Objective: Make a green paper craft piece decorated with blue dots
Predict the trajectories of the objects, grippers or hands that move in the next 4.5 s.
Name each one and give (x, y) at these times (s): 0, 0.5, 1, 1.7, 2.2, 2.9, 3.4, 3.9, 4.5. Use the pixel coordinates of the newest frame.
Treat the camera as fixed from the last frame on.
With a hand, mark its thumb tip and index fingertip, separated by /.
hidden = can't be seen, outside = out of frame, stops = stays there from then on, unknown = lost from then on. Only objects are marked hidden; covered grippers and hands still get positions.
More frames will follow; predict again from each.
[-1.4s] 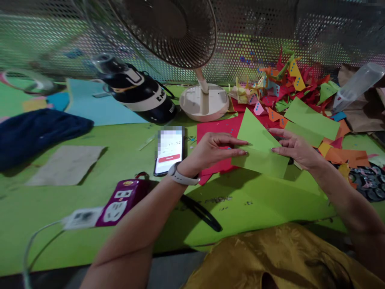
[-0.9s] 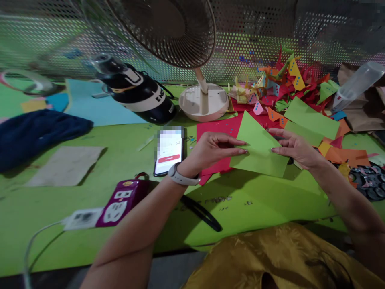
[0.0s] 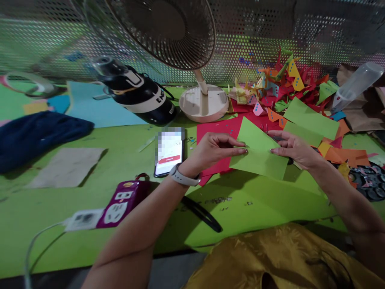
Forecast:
light green paper sheet: (257, 152) (257, 153) (258, 152) (259, 146) (255, 145) (241, 173) (243, 172) (243, 174) (247, 174)
left hand: (246, 152)/(244, 147) (246, 153)/(244, 148) (244, 149)/(240, 147) (242, 144)/(238, 143) (238, 149)/(234, 149) (228, 199)/(238, 194) (245, 223)/(251, 187) (231, 224)/(238, 197) (236, 182)/(240, 167)
right hand: (270, 152)/(266, 134) (271, 152)/(266, 134) (272, 148)/(269, 133) (276, 141)/(274, 140) (279, 145)/(274, 146) (273, 178)/(267, 178) (273, 197)/(269, 179) (273, 195)/(268, 181) (285, 158)/(282, 154)

